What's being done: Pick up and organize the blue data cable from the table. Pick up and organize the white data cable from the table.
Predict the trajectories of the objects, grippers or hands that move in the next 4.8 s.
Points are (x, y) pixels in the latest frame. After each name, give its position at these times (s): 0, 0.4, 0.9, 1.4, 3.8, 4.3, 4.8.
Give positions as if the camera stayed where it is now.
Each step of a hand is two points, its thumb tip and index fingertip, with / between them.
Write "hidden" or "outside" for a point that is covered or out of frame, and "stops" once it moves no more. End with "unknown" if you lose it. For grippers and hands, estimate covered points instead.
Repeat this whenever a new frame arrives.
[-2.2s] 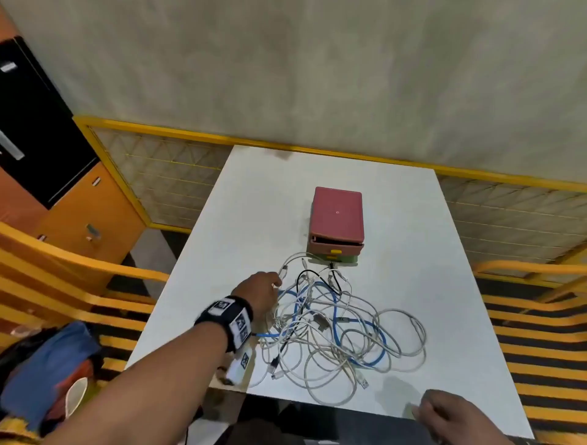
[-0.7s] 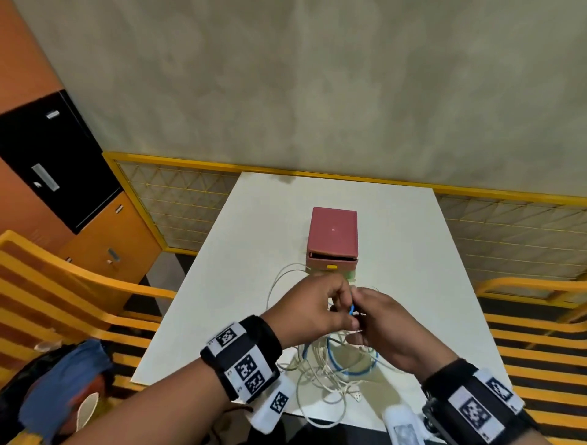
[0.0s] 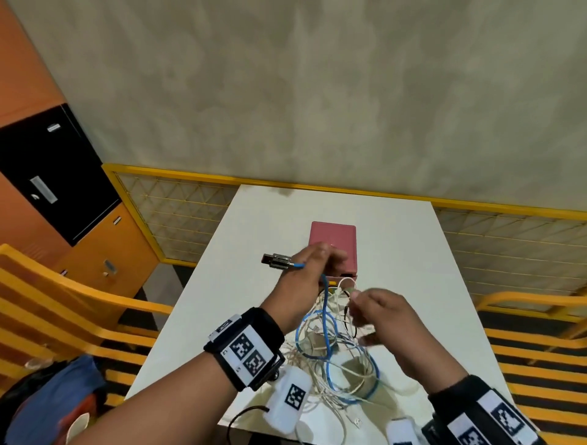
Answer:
blue data cable: (327, 344) (334, 343) (332, 333) (367, 308) (267, 426) (273, 413) (278, 353)
white data cable: (285, 347) (285, 347) (285, 347) (285, 347) (285, 347) (310, 329) (315, 316)
left hand: (323, 245)/(345, 259) (315, 261)/(324, 294) (278, 335)/(275, 371) (352, 335)/(358, 339) (280, 311)/(276, 318) (289, 320)/(284, 329) (301, 266)/(311, 280)
right hand: (350, 292)/(348, 312) (361, 267)/(336, 281) (356, 267)/(351, 266) (368, 260)/(341, 263) unknown

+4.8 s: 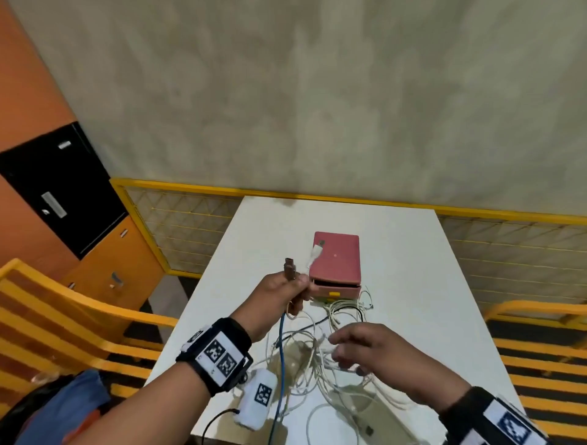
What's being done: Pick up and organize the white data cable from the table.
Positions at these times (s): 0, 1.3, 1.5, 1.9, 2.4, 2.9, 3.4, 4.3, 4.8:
blue data cable: (282, 367) (278, 370) (296, 379) outside (298, 394) (256, 428) (276, 399) (256, 361) (274, 349)
white data cable: (310, 335) (332, 332) (337, 342) (364, 381) (345, 392) (323, 431) (297, 436) (259, 269) (278, 259)
white data cable: hidden hidden hidden hidden hidden hidden (347, 362) (313, 351) (325, 319)
left hand: (304, 278)/(314, 292) (336, 298)/(323, 293) (358, 316)/(354, 307) (322, 422)/(299, 406) (351, 323)/(345, 329) (311, 353)/(289, 353) (293, 265)/(306, 276) (275, 283)/(286, 277) (295, 275)/(307, 276)
right hand: (337, 348)/(329, 348) (341, 288)/(320, 290) (350, 280)/(333, 289) (362, 287)/(357, 286) (342, 289)/(333, 293) (354, 291)/(349, 290) outside (338, 343)/(339, 341) (355, 289)/(354, 289)

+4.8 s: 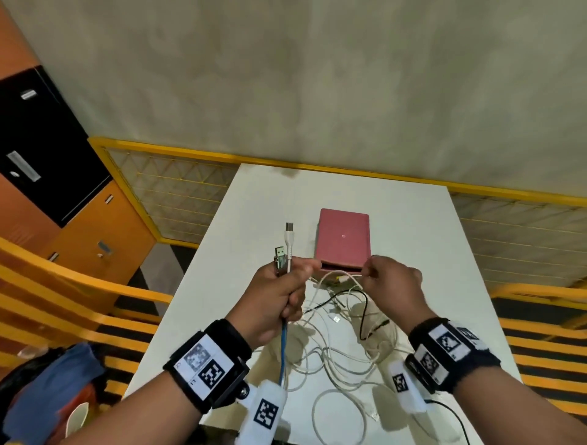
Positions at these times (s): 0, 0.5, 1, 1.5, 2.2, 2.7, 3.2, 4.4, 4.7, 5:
blue data cable: (283, 353) (319, 354) (333, 364) (356, 358) (320, 418) (285, 393) (301, 406) outside outside (318, 429)
white data cable: (289, 250) (345, 266) (351, 272) (360, 256) (344, 293) (286, 264) (353, 291) hidden hidden hidden
white data cable: (339, 317) (370, 355) (386, 376) (390, 402) (403, 327) (387, 341) (382, 341) (411, 427) (393, 435) outside
left hand: (307, 266)/(322, 269) (352, 273)/(367, 275) (355, 276)/(365, 289) (366, 271)/(377, 282) (341, 305)/(337, 337) (311, 285)/(303, 300) (354, 342)/(349, 333) (368, 442)/(371, 434) (359, 390)/(346, 388) (377, 345)/(369, 342)
right hand: (369, 277)/(368, 278) (389, 305)/(384, 303) (383, 301)/(389, 306) (361, 310)/(356, 308) (388, 260)/(383, 266) (380, 273)/(372, 279) (382, 276)/(370, 280) (398, 299)/(390, 301) (391, 295)/(383, 295) (369, 307)/(360, 306)

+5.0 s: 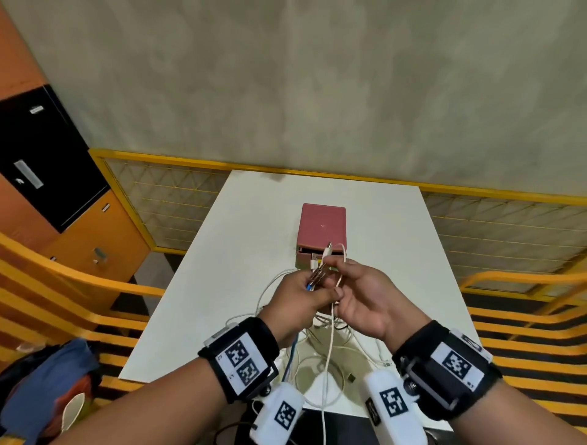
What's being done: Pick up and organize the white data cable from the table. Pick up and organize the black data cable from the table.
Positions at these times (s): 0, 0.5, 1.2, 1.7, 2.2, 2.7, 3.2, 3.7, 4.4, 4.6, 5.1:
blue data cable: (291, 358) (261, 392) (250, 330) (255, 312) (256, 286) (267, 290) (296, 297) (300, 329) (274, 343) (290, 320) (291, 355)
white data cable: hidden hidden (250, 217) (264, 219) (265, 206) (288, 209) (312, 198) (307, 223) (291, 233) (313, 210) hidden
white data cable: (330, 344) (340, 343) (264, 380) (254, 226) (256, 213) (278, 215) hidden hidden hidden hidden hidden
white data cable: hidden hidden (316, 336) (316, 336) (307, 322) (304, 279) (323, 280) (314, 312) (330, 281) (331, 320) (343, 297)
left hand: (339, 292)/(332, 288) (319, 384)/(313, 374) (250, 231)/(273, 246) (265, 233)/(282, 244) (265, 220)/(288, 231) (287, 225)/(304, 232) (325, 217)/(341, 242) (319, 242)/(327, 269) (305, 258)/(296, 286) (341, 244)/(327, 243) (314, 387)/(310, 377)
right hand: (334, 264)/(325, 262) (388, 231)/(382, 228) (361, 426)/(352, 433) (323, 270)/(322, 277) (322, 289)/(318, 290) (315, 255)/(310, 247) (326, 213)/(327, 201) (328, 246)/(319, 264) (341, 245)/(334, 245) (327, 243)/(309, 237) (352, 235)/(346, 230)

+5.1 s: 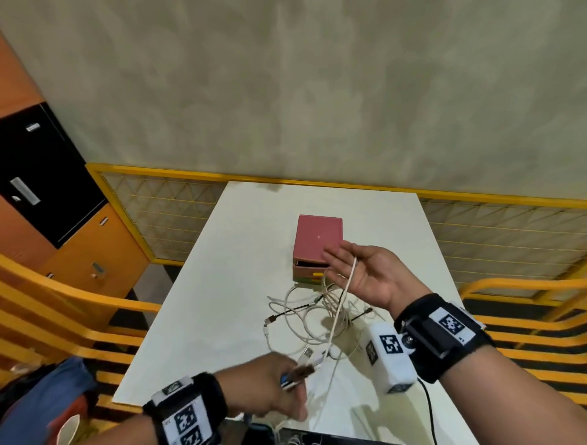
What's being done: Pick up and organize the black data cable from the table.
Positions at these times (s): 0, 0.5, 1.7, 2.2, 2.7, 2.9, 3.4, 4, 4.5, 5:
blue data cable: (284, 380) (258, 359) (249, 406) (281, 404) (266, 403) (270, 386) (281, 371) (303, 354) (326, 360) (308, 358)
white data cable: (338, 317) (338, 330) (324, 351) (331, 360) (331, 416) (323, 404) (318, 390) (320, 382) hidden hidden
white data cable: hidden hidden hidden hidden (366, 323) (366, 323) (366, 323) (352, 338) (366, 332) (333, 355)
left hand: (308, 414)/(304, 403) (291, 305)/(306, 281) (312, 373)/(294, 368) (332, 354)/(332, 349) (309, 344)/(311, 349) (294, 300)/(307, 313) (301, 277)/(316, 293) (351, 286)/(363, 295) (357, 273)/(374, 290) (317, 267)/(326, 288)
right hand: (346, 250)/(339, 245) (347, 281)/(337, 276) (343, 284)/(335, 283) (328, 299)/(321, 298) (343, 369)/(332, 364) (349, 431)/(334, 426) (379, 379)/(383, 372) (373, 337)/(356, 336) (358, 264)/(356, 246) (329, 286)/(318, 308)

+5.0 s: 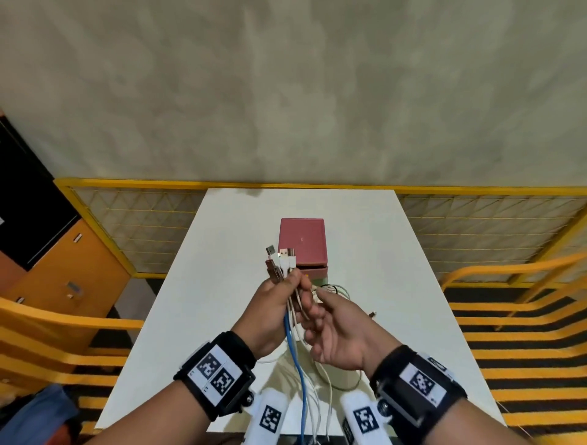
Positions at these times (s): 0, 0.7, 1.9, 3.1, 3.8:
blue data cable: (296, 362) (238, 404) (263, 394) (247, 423) (236, 379)
white data cable: (316, 358) (295, 329) (299, 374) (308, 344) (254, 381)
left hand: (299, 270)/(309, 290) (267, 319)/(262, 340) (305, 325)/(301, 325) (300, 391)/(291, 382) (240, 286)/(252, 293)
right hand: (313, 288)/(304, 311) (314, 288)/(306, 295) (298, 309)/(282, 310) (318, 312)/(314, 311) (296, 398)/(294, 396)

